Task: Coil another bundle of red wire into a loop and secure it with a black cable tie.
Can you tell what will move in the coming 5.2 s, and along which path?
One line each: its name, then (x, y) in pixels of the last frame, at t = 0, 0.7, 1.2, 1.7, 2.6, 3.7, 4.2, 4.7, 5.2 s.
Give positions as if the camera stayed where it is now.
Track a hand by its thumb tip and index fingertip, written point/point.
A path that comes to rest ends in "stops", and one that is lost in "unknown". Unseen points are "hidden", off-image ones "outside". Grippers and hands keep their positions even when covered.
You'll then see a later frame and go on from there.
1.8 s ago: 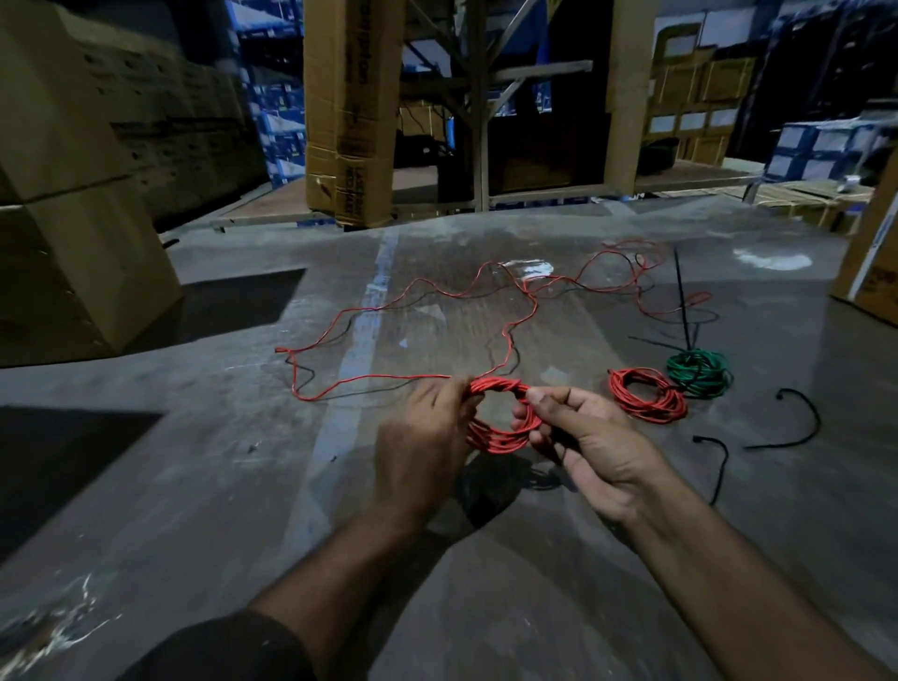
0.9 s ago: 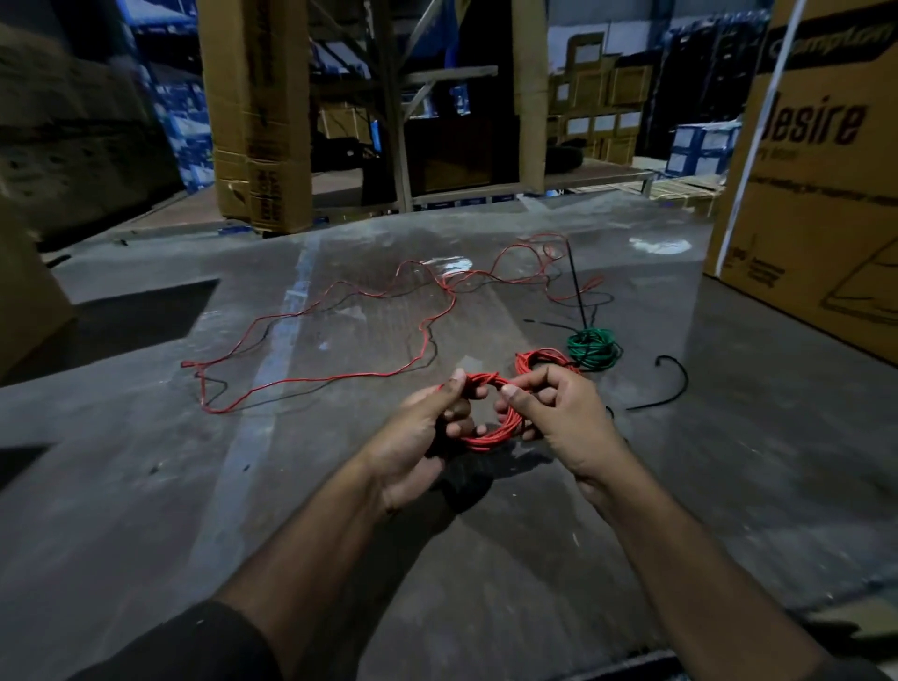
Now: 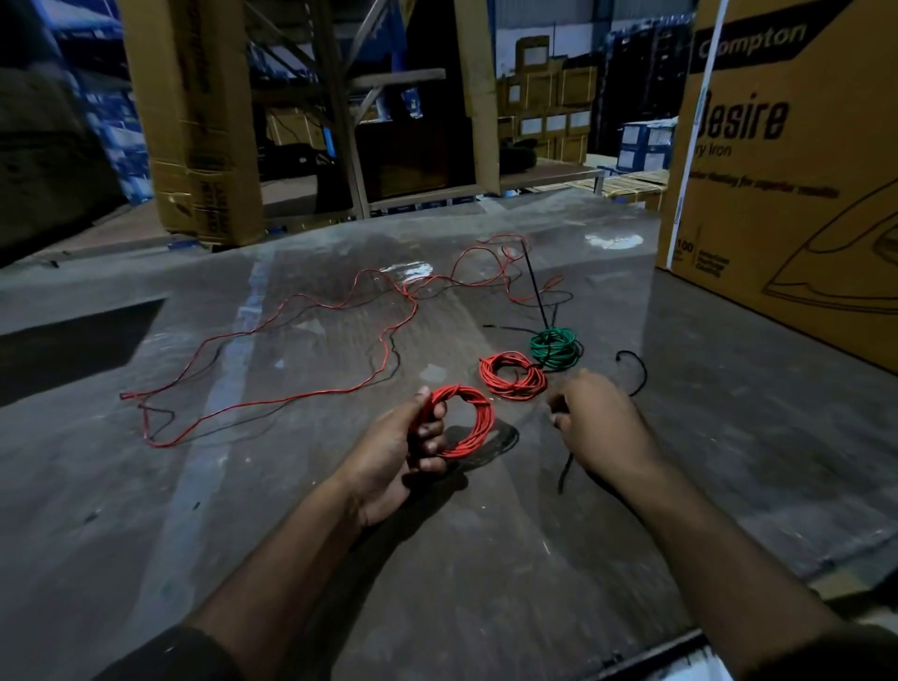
coiled red wire: (456, 421) (327, 403) (294, 398) (331, 411) (349, 422) (370, 430) (373, 432) stops
black cable tie: (568, 461) (402, 365) (344, 398) (310, 387) (318, 386) (356, 385) (360, 388) stops
left hand: (430, 387)/(442, 413) (291, 377)/(311, 405) (257, 380)/(275, 401) (298, 397)/(320, 418) (336, 388)/(352, 382) (361, 395)/(375, 400) (361, 401)/(377, 406) stops
right hand: (562, 413)/(563, 423) (433, 342)/(427, 330) (390, 387)/(388, 375) (348, 414)/(347, 399) (366, 387)/(361, 372) (379, 378)/(382, 367) (381, 382)/(385, 373) (382, 385)/(376, 374) (379, 395)/(381, 352)

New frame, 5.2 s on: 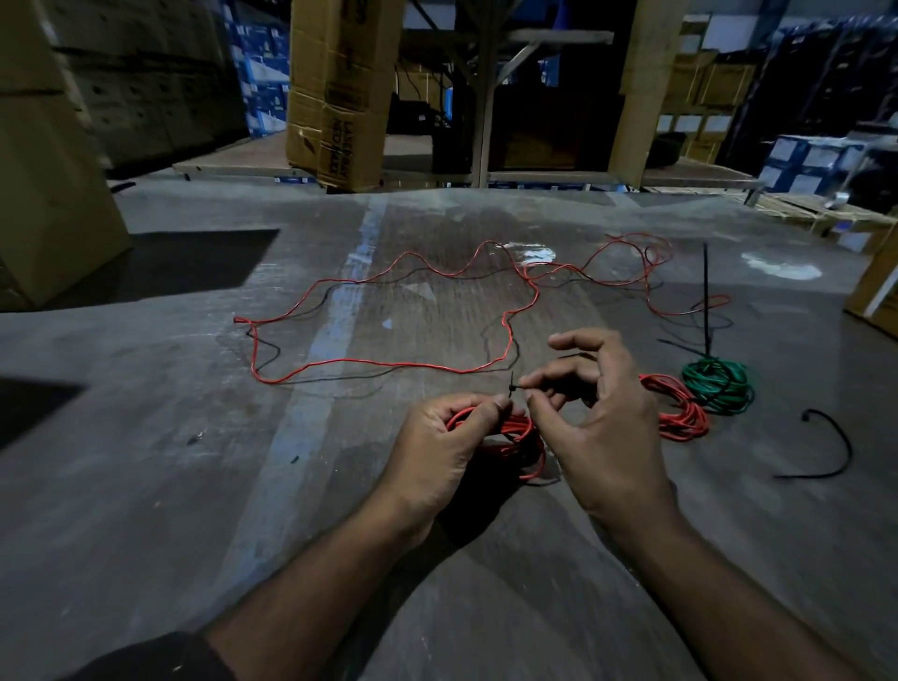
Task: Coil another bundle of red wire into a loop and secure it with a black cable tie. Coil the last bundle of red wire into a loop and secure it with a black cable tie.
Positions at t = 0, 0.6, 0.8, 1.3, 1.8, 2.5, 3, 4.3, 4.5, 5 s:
coiled red wire: (505, 440) (507, 442) (506, 442) (491, 429) (473, 427) (477, 386) (577, 421) (639, 477) stops
black cable tie: (511, 389) (517, 397) (521, 404) (545, 418) (532, 446) (533, 319) (620, 345) (660, 398) stops
long red wire: (483, 302) (483, 302) (483, 302) (483, 302) (483, 302) (483, 302) (483, 302) (483, 302) (502, 313) (473, 346)
left hand: (502, 397)/(516, 410) (506, 406)/(519, 412) (510, 408)/(519, 415) (505, 384)/(502, 402) (482, 376)/(468, 381) (454, 350)/(453, 384) (476, 370)/(490, 384) (494, 337)/(498, 336) (521, 354)/(506, 345) (362, 329)/(375, 353)
right hand: (527, 395)/(550, 346) (521, 381)/(520, 365) (518, 387)/(516, 390) (585, 350)/(587, 357) (544, 387)/(554, 388) (502, 392)/(512, 378) (612, 423)/(615, 417) (537, 381)/(532, 384) (552, 372)/(549, 377) (526, 394)/(550, 325)

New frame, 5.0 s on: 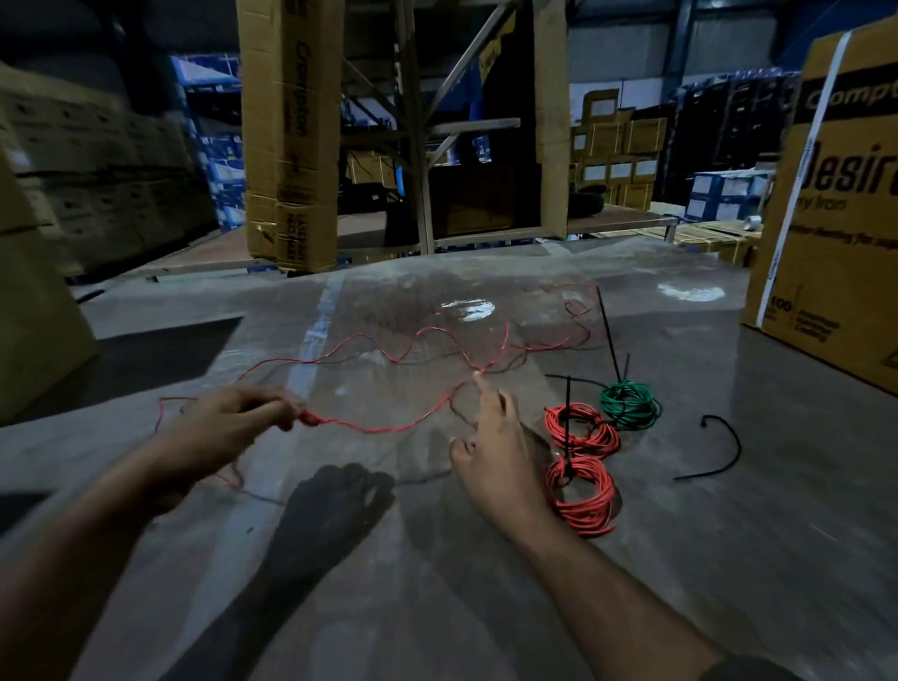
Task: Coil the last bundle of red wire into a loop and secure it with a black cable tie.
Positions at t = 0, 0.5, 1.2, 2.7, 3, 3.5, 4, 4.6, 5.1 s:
long red wire: (421, 400) (440, 430) (450, 435) (409, 411) (417, 402) (398, 393) (354, 400) (423, 426) (385, 400)
left hand: (299, 401)/(312, 420) (287, 438)/(309, 479) (469, 418)/(467, 442) (385, 428)/(390, 454) (380, 417)/(377, 451) (323, 363)/(352, 356) (251, 297)/(270, 309) (395, 433)/(413, 473) (342, 388)/(374, 375)
right hand: (455, 437)/(468, 374) (372, 486)/(394, 498) (352, 603)/(323, 589) (526, 361)/(507, 368) (532, 369)/(509, 375) (517, 365)/(520, 396) (385, 526)/(373, 507) (473, 392)/(463, 367) (437, 476)/(438, 458)

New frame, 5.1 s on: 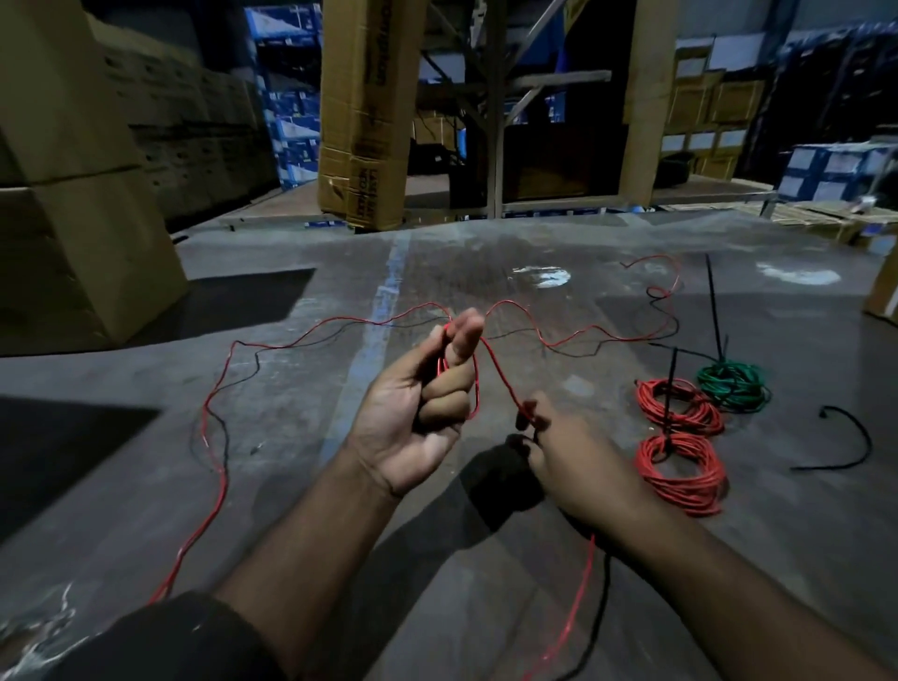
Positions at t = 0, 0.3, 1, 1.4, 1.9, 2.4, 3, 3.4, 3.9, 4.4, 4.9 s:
long red wire: (463, 358) (408, 355) (498, 378) (517, 390) (399, 350) (374, 366) (487, 381) (507, 381) (402, 368) (396, 362) (475, 378)
left hand: (451, 334)/(486, 323) (378, 306)/(393, 297) (483, 368)/(511, 404) (500, 365)/(557, 374) (376, 310)/(374, 308) (358, 305)/(383, 318) (474, 360)/(512, 379) (490, 366)/(499, 390) (377, 323)/(385, 321) (375, 325)/(390, 307) (474, 369)/(495, 394)
right hand: (527, 436)/(527, 419) (464, 483)/(472, 462) (538, 359)/(554, 375) (542, 367)/(534, 392) (514, 387)/(506, 381) (427, 480)/(419, 473) (547, 343)/(547, 372) (557, 339)/(561, 377) (499, 404)/(503, 434) (464, 472)/(463, 474) (533, 363)/(533, 351)

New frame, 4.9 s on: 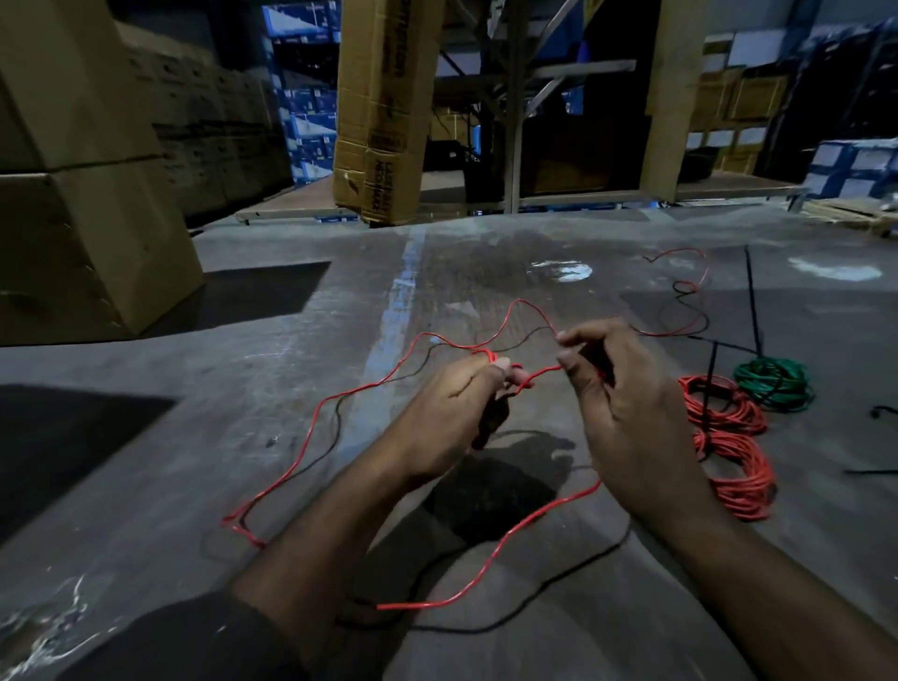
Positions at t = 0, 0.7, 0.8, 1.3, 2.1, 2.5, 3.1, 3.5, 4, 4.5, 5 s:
long red wire: (502, 369) (455, 331) (438, 325) (445, 380) (529, 370) (485, 310) (357, 246) (467, 328) (449, 281) (378, 244) (486, 302)
left hand: (500, 361)/(522, 387) (422, 305)/(408, 318) (400, 293)/(392, 299) (431, 317)/(453, 352) (518, 333)/(538, 388) (432, 227)/(422, 243) (305, 176)/(343, 178) (470, 307)/(472, 354) (415, 242)/(465, 202) (382, 229)/(401, 206) (510, 304)/(539, 319)
right hand: (566, 353)/(566, 340) (571, 387)/(576, 392) (557, 407)/(568, 408) (503, 420)/(499, 417) (582, 336)/(598, 339) (536, 325)/(563, 345) (530, 342)/(543, 383) (574, 278)/(583, 276) (497, 349)/(506, 353) (476, 439)/(508, 461) (554, 238)/(570, 287)

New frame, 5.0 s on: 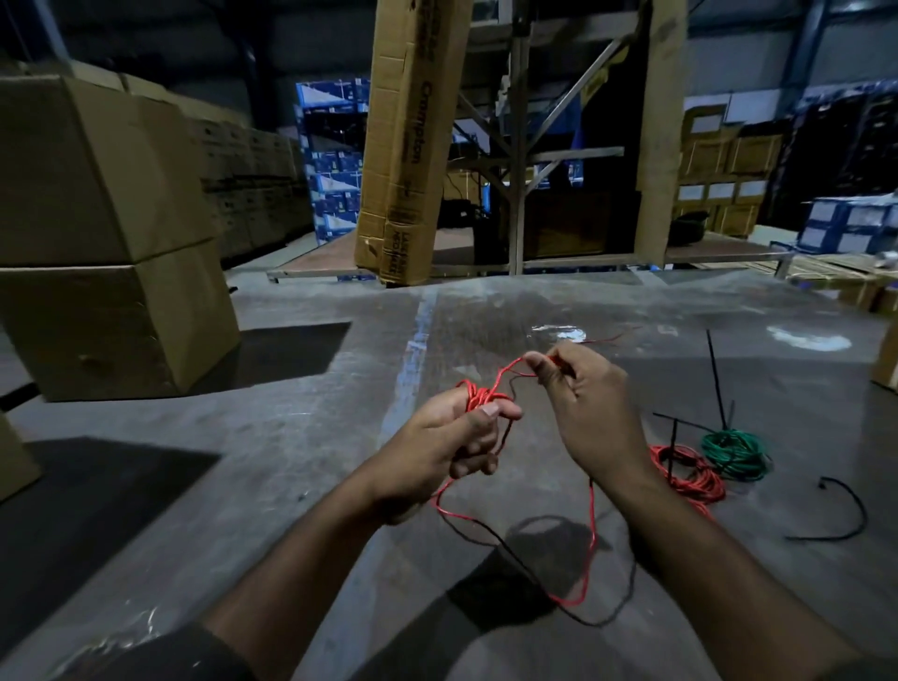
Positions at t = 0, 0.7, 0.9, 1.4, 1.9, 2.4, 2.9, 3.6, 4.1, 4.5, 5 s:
long red wire: (480, 399) (414, 359) (424, 377) (473, 409) (449, 407) (424, 385) (419, 395) (433, 392) (396, 373) (474, 426) (447, 390)
left hand: (497, 404)/(518, 415) (414, 334)/(441, 334) (443, 367)/(464, 389) (477, 389)/(484, 418) (448, 392)/(476, 388) (421, 367)/(439, 349) (431, 407)/(453, 389) (429, 358)/(451, 345) (382, 326)/(431, 336) (483, 407)/(498, 450) (427, 358)/(429, 365)
right hand: (530, 352)/(546, 385) (489, 458)/(493, 496) (479, 460)/(475, 474) (517, 375)/(516, 404) (520, 398)/(510, 410) (477, 476)/(487, 518) (485, 456)/(481, 467) (494, 424)/(485, 463) (464, 526)/(456, 521) (518, 378)/(535, 385) (495, 460)/(484, 484)

